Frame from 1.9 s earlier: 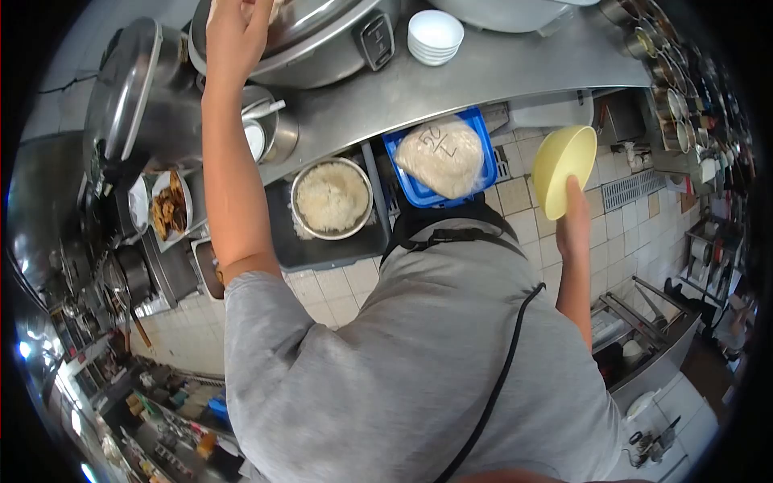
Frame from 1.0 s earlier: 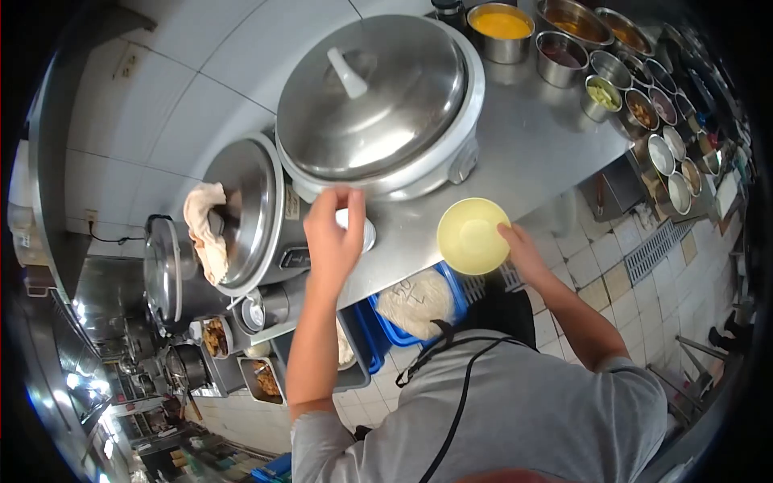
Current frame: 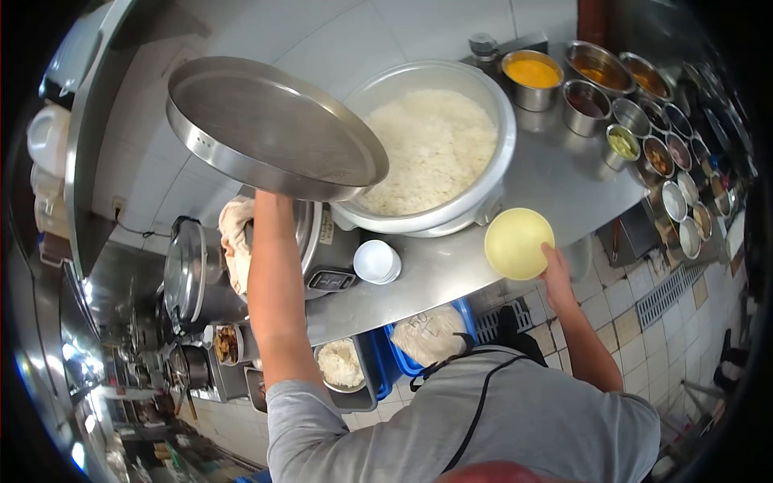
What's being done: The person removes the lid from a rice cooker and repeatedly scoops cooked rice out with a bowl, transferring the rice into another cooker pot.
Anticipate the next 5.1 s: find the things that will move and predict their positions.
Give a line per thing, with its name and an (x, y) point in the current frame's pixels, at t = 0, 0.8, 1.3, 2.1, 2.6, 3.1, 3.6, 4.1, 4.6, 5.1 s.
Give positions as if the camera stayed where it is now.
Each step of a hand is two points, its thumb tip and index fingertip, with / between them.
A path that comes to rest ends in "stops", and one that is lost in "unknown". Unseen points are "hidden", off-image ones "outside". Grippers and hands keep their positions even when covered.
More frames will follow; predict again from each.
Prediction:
yellow plastic bowl: (519, 244) (528, 247) (568, 206) (425, 127) (400, 166) (391, 172) (411, 161) (406, 141) (376, 150) (376, 143)
steel lid with white handle: (277, 128) (270, 106) (284, 104) (257, 132) stops
hinged rice warmer lid: (185, 270) (185, 270) (185, 270) (185, 270) (185, 270) (185, 270) (185, 270) (185, 270) (187, 271) (166, 262)
left hand: (239, 128)/(251, 118) (269, 134)/(277, 128) (282, 128)/(289, 128) (392, 233)/(337, 210) (395, 234)/(340, 213) (394, 233)/(343, 213) (394, 233)/(339, 210) (296, 321)/(281, 308) (175, 330)/(187, 329) (130, 308)/(135, 318)
right hand: (546, 244)/(537, 249) (553, 248)/(544, 253) (589, 226)/(582, 211) (397, 124)/(422, 111) (369, 165)/(389, 166) (358, 177)/(373, 180) (381, 153)/(388, 160) (384, 134)/(410, 113) (360, 137)/(400, 133) (358, 115)/(385, 112)

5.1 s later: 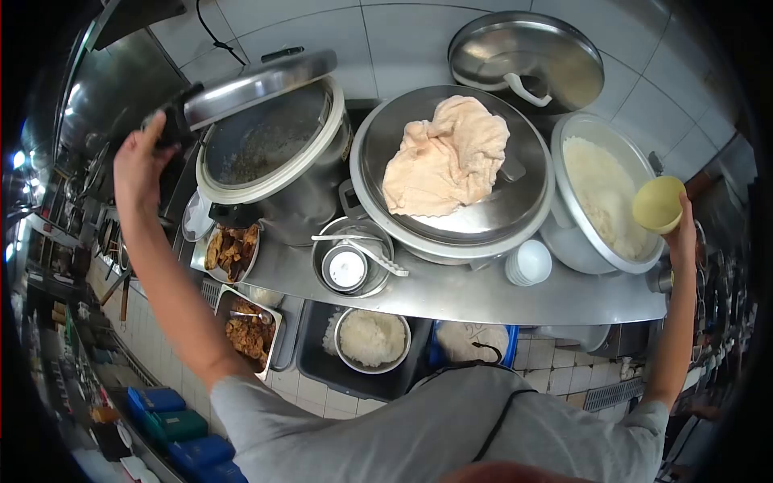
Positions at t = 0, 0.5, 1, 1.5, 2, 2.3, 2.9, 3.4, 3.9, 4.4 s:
yellow plastic bowl: (658, 204) (670, 224) (682, 257) (674, 221) (644, 213) (633, 204) (610, 208) (615, 217) (649, 213) (660, 218)
hinged rice warmer lid: (251, 91) (260, 10) (274, 2) stops
left hand: (158, 112)/(150, 139) outside (372, 38)/(359, 39) (568, 273)/(567, 268) (584, 248)/(581, 214) (584, 248)/(573, 205) (580, 246)/(567, 207) (583, 249)/(570, 205) (581, 249)/(576, 207) unknown
right hand: (682, 194)/(670, 192) (698, 224)/(683, 216) (707, 269)/(694, 256) (699, 233)/(684, 220) (644, 200)/(652, 206) (631, 187)/(636, 198) (601, 189)/(589, 195) (613, 201)/(602, 204) (669, 199)/(649, 192) (682, 211)/(665, 197)

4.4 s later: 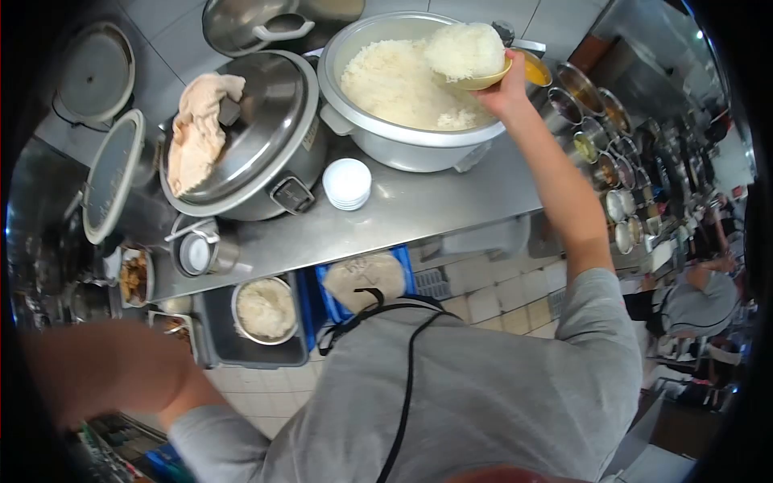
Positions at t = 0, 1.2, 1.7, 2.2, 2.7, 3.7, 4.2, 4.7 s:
yellow plastic bowl: (478, 71) (426, 62) (167, 49) (91, 145) (129, 65) (398, 66) (393, 95) (444, 67)
right hand: (505, 48)/(478, 45) (449, 45)/(426, 41) (165, 19)/(167, 23) (75, 152)/(94, 125) (105, 45)/(138, 28) (379, 50)/(386, 57) (381, 68)/(368, 80) (476, 42)/(455, 46)

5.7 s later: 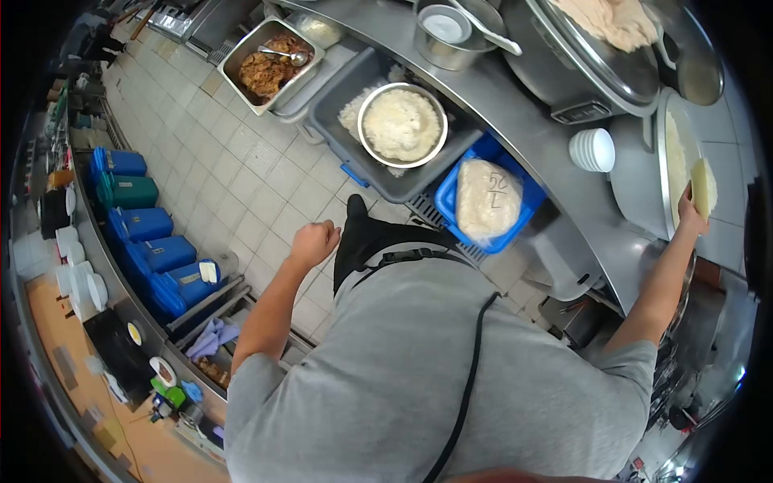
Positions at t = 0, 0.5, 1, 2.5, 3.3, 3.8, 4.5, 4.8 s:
yellow plastic bowl: (700, 188) (707, 187) hidden outside outside outside outside outside
left hand: (338, 232)/(329, 237) (299, 159)/(289, 164) outside outside stops

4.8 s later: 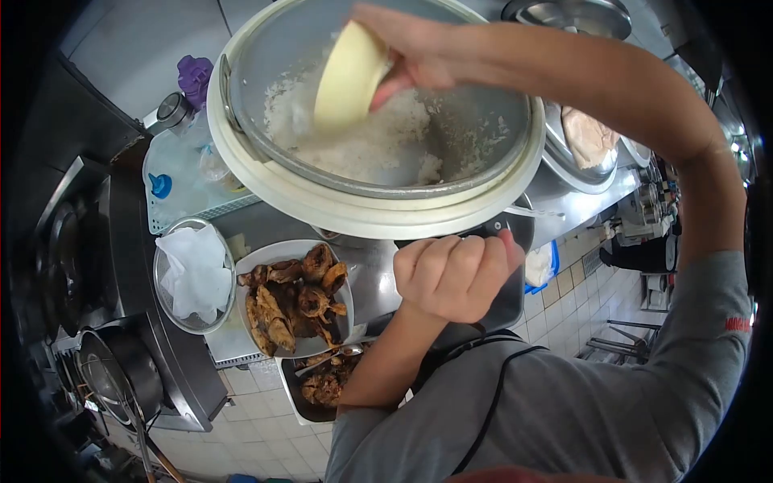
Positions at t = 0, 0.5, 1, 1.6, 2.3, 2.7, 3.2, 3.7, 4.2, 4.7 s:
yellow plastic bowl: (349, 78) (403, 25) (702, 214) (664, 278) (680, 202) (662, 113) (639, 122) (642, 131) (626, 132) (634, 137)
left hand: (496, 232)/(493, 245) (494, 231)/(489, 249) (516, 237)/(514, 244) (624, 300)/(621, 298) (611, 254)/(608, 251) (626, 209)/(622, 207) (639, 152)/(632, 154) (638, 153)/(630, 154) (635, 154)/(623, 155) (636, 154)/(623, 156)
right hand: (339, 22)/(338, 54) outside (724, 214)/(704, 189) (666, 291)/(661, 278) (683, 217)/(678, 198) (674, 117)/(663, 107) (639, 115)/(640, 114) (641, 130)/(641, 127) (623, 125)/(622, 125) (641, 127)/(629, 128)

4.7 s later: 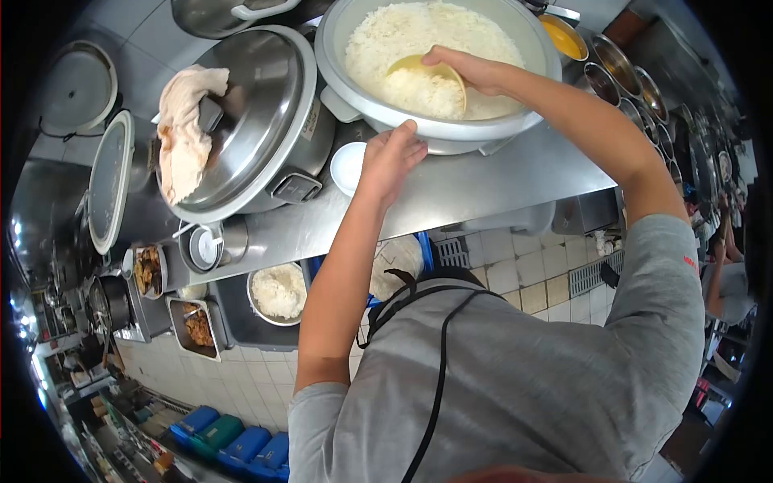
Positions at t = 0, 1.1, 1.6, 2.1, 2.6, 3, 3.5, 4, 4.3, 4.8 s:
yellow plastic bowl: (426, 85) (473, 43) (463, 49) (328, 38) (49, 196) (88, 194) (85, 282) (369, 395) (449, 403) (531, 334)
left hand: (407, 122)/(414, 130) (350, 400)/(351, 404) (278, 383)/(277, 385) (181, 337)/(184, 338) (105, 275)/(98, 275) (108, 267)/(104, 267) (106, 267)/(103, 268) (214, 325)/(214, 320) (353, 361)/(346, 359) (438, 310)/(428, 308)
right hand: (422, 58)/(418, 71) (515, 54)/(472, 39) (510, 74)/(462, 44) (365, 66)/(346, 19) (29, 206)/(38, 185) (89, 210)/(89, 181) (98, 303)/(82, 281) (384, 404)/(388, 387) (486, 416)/(469, 391) (538, 367)/(545, 346)

